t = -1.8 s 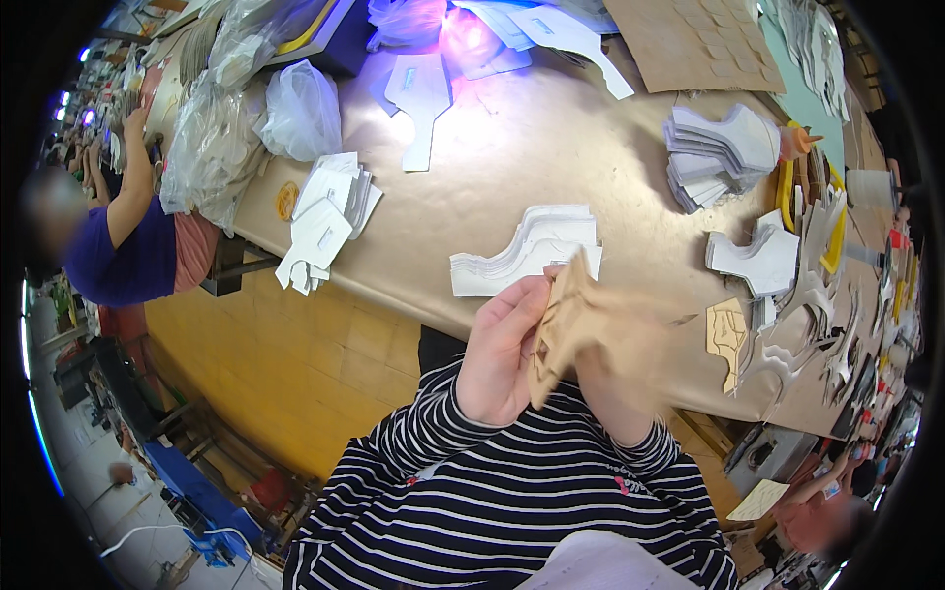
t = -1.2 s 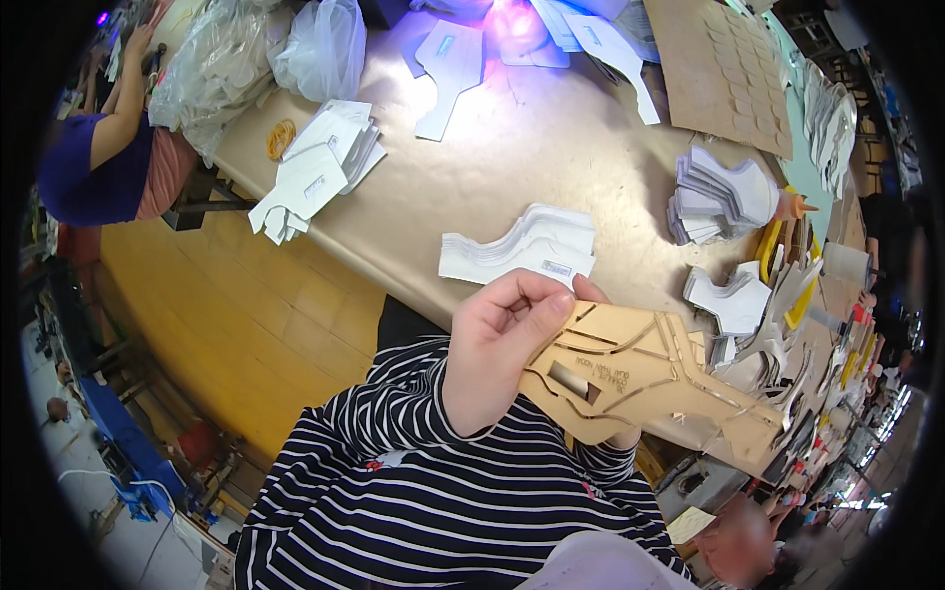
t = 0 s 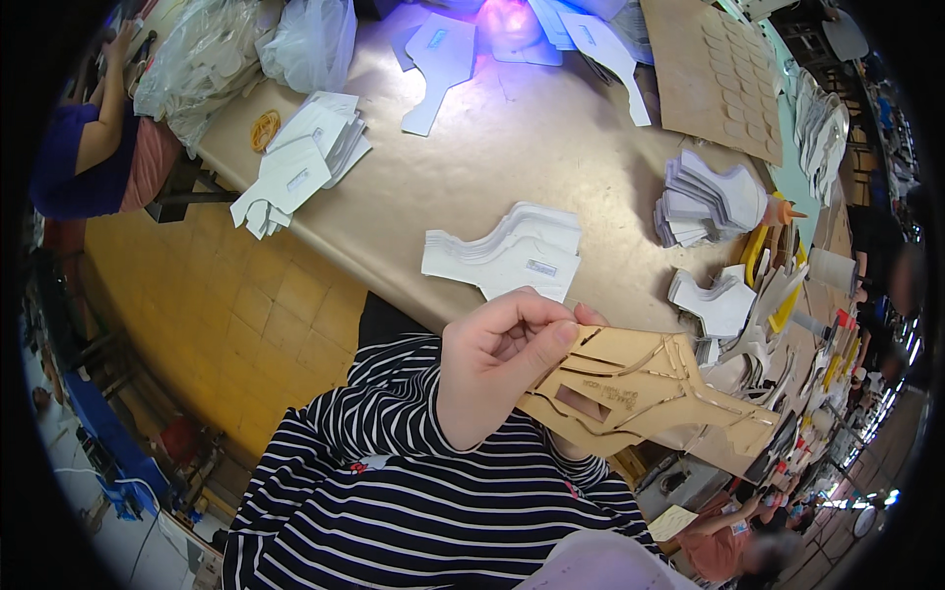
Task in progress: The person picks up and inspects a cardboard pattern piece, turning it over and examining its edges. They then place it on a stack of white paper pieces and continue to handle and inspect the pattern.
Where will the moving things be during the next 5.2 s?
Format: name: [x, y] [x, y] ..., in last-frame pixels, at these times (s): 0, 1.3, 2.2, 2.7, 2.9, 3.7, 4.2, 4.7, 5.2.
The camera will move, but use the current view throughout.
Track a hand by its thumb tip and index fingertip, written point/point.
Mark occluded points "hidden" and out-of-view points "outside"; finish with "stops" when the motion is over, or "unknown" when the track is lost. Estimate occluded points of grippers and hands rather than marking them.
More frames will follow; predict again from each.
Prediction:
tan slotted cardboard pattern: [638, 386] [637, 392] [611, 344] [558, 248] [557, 265] [584, 272] [574, 274] [581, 269] [568, 272]
thin purple pen-like tool: hidden hidden hidden [626, 354] [602, 314] hidden hidden hidden hidden
left hand: [566, 329]/[575, 322] [565, 333]/[575, 329] [530, 295]/[531, 285] [497, 236]/[491, 220] [514, 255]/[513, 235] [536, 316]/[562, 295] [535, 341]/[568, 318] [543, 354]/[566, 327] [544, 339]/[556, 337]
right hand: [566, 376]/[586, 306] [611, 349]/[571, 302] [572, 355]/[567, 317] [587, 338]/[583, 312] [586, 312]/[604, 262] [557, 320]/[599, 263] [582, 324]/[607, 283] [579, 332]/[611, 280] [581, 323]/[596, 286]

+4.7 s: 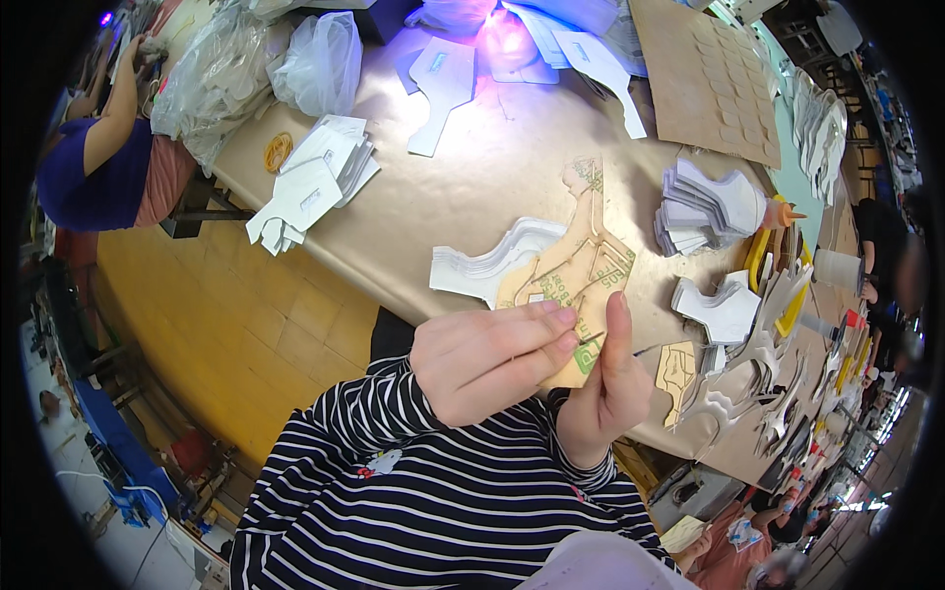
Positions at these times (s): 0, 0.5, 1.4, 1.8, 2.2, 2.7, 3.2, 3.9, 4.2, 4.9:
tan slotted cardboard pattern: [576, 277] [565, 281] [564, 279] [558, 267] [567, 248] [564, 252] [558, 248] [593, 291] [619, 287] [557, 294]
left hand: [542, 359]/[562, 332] [544, 346]/[554, 343] [537, 353]/[557, 331] [539, 348]/[557, 326] [557, 325]/[564, 303] [554, 326]/[555, 305] [554, 316]/[554, 296] [584, 306]/[595, 271] [592, 309]/[591, 286] [528, 285]/[544, 267]
right hand: [578, 339]/[604, 286] [580, 330]/[591, 293] [582, 329]/[590, 291] [587, 324]/[600, 282] [606, 303]/[617, 261] [597, 302]/[604, 256] [596, 293]/[599, 249] [638, 289]/[643, 286] [687, 289]/[673, 290] [638, 284]/[648, 243]

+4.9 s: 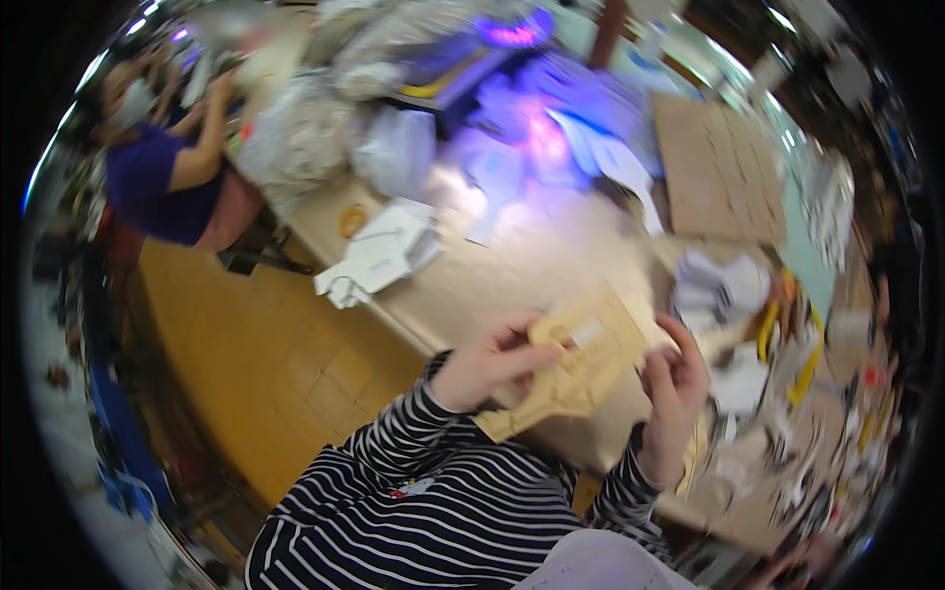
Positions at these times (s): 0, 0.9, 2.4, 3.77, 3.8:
tan slotted cardboard pattern: [579, 361] [752, 353] [567, 284] stops
left hand: [556, 352]/[570, 339] [568, 317]/[584, 322] [562, 333]/[572, 316] [563, 329]/[563, 281] [562, 330]/[561, 281]
right hand: [646, 354]/[657, 321] [759, 378]/[763, 368] [624, 333]/[623, 313] [608, 359]/[609, 320] [610, 358]/[612, 319]

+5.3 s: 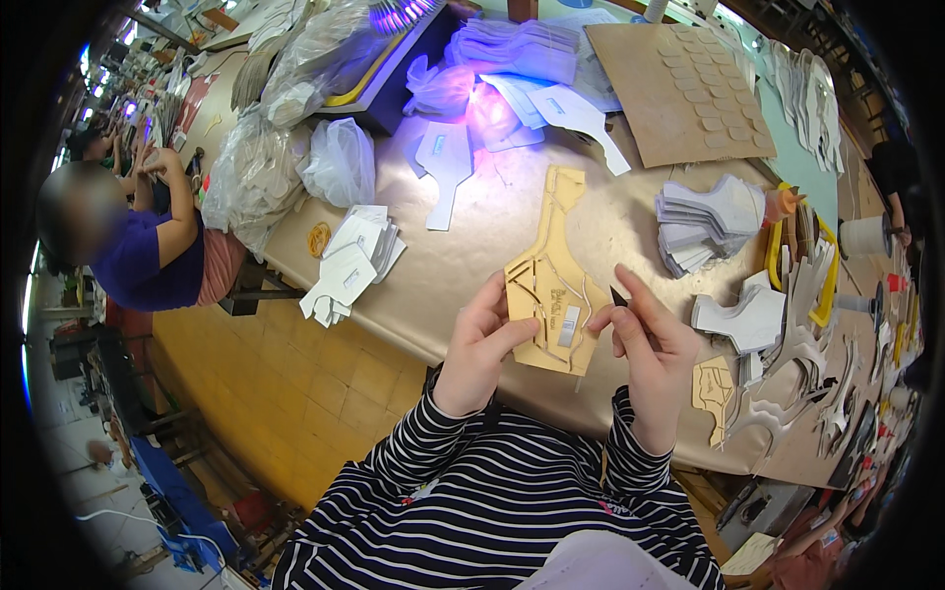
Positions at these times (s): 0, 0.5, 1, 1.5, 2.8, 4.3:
tan slotted cardboard pattern: [552, 283] [578, 285] [588, 294] [595, 300] [546, 291] [589, 266]
thin purple pen-like tool: [629, 311] [606, 314] [601, 349] [597, 350] [609, 335] [604, 335]
left hand: [537, 320]/[532, 262] [542, 323]/[559, 282] [547, 335]/[568, 290] [552, 337]/[566, 290] [527, 286]/[538, 272] [549, 311]/[569, 299]
right hand: [615, 311]/[612, 270] [598, 323]/[617, 260] [579, 348]/[607, 265] [582, 349]/[592, 296] [598, 337]/[594, 298] [588, 338]/[578, 302]

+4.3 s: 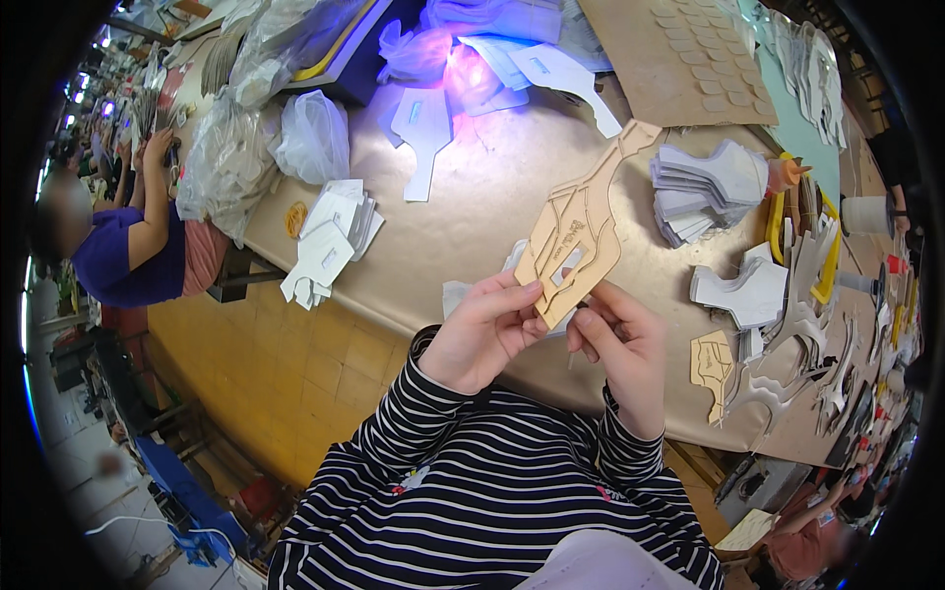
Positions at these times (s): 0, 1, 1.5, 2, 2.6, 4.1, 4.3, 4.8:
tan slotted cardboard pattern: [579, 236] [607, 266] [597, 266] [595, 257] [583, 258] [576, 274] [573, 273] [553, 267]
left hand: [536, 286]/[558, 272] [569, 335]/[579, 332] [564, 338]/[583, 330] [571, 333]/[591, 324] [564, 334]/[584, 320] [562, 343]/[574, 342] [563, 344]/[575, 341] [558, 354]/[568, 352]
right hand: [580, 315]/[568, 276] [583, 351]/[590, 323] [578, 350]/[570, 325] [592, 335]/[592, 311] [584, 345]/[577, 318] [589, 338]/[633, 272] [588, 340]/[621, 284] [583, 350]/[582, 346]

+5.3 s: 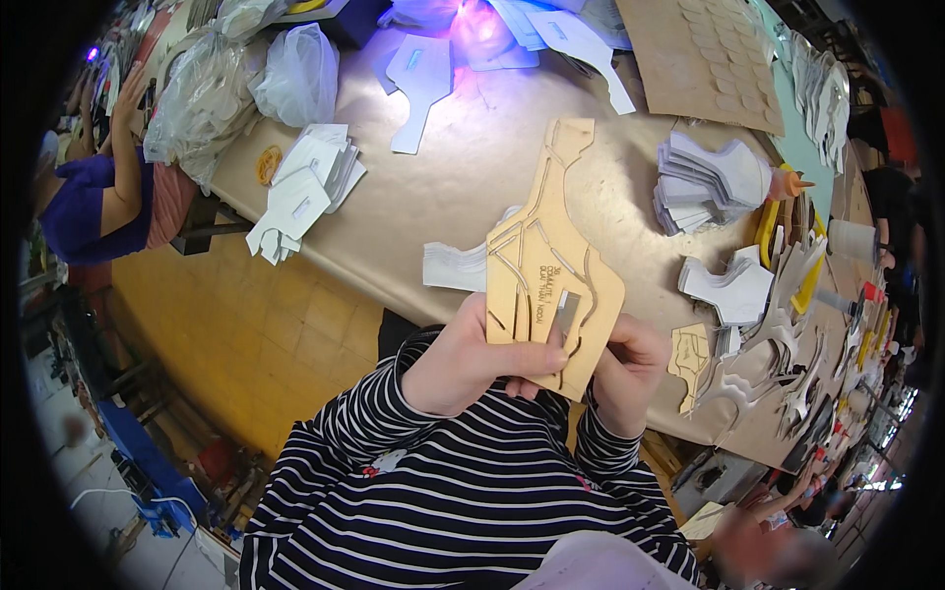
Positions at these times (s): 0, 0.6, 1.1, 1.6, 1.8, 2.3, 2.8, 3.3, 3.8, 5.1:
tan slotted cardboard pattern: [551, 271] [537, 257] [534, 258] [545, 262] [544, 267] [550, 273] [555, 269] [550, 271] [559, 257] [532, 274]
left hand: [558, 341]/[561, 333] [559, 339]/[557, 324] [554, 347]/[553, 325] [555, 331]/[560, 309] [547, 338]/[555, 302] [556, 345]/[562, 306] [563, 339]/[569, 307] [563, 337]/[569, 305] [562, 343]/[567, 304] [551, 326]/[553, 297]
right hand: [576, 339]/[574, 328] [567, 343]/[565, 332] [578, 335]/[573, 318] [572, 332]/[562, 318] [570, 333]/[559, 319] [568, 334]/[564, 323] [572, 332]/[572, 320] [577, 329]/[576, 309] [583, 329]/[581, 316] [561, 327]/[553, 307]

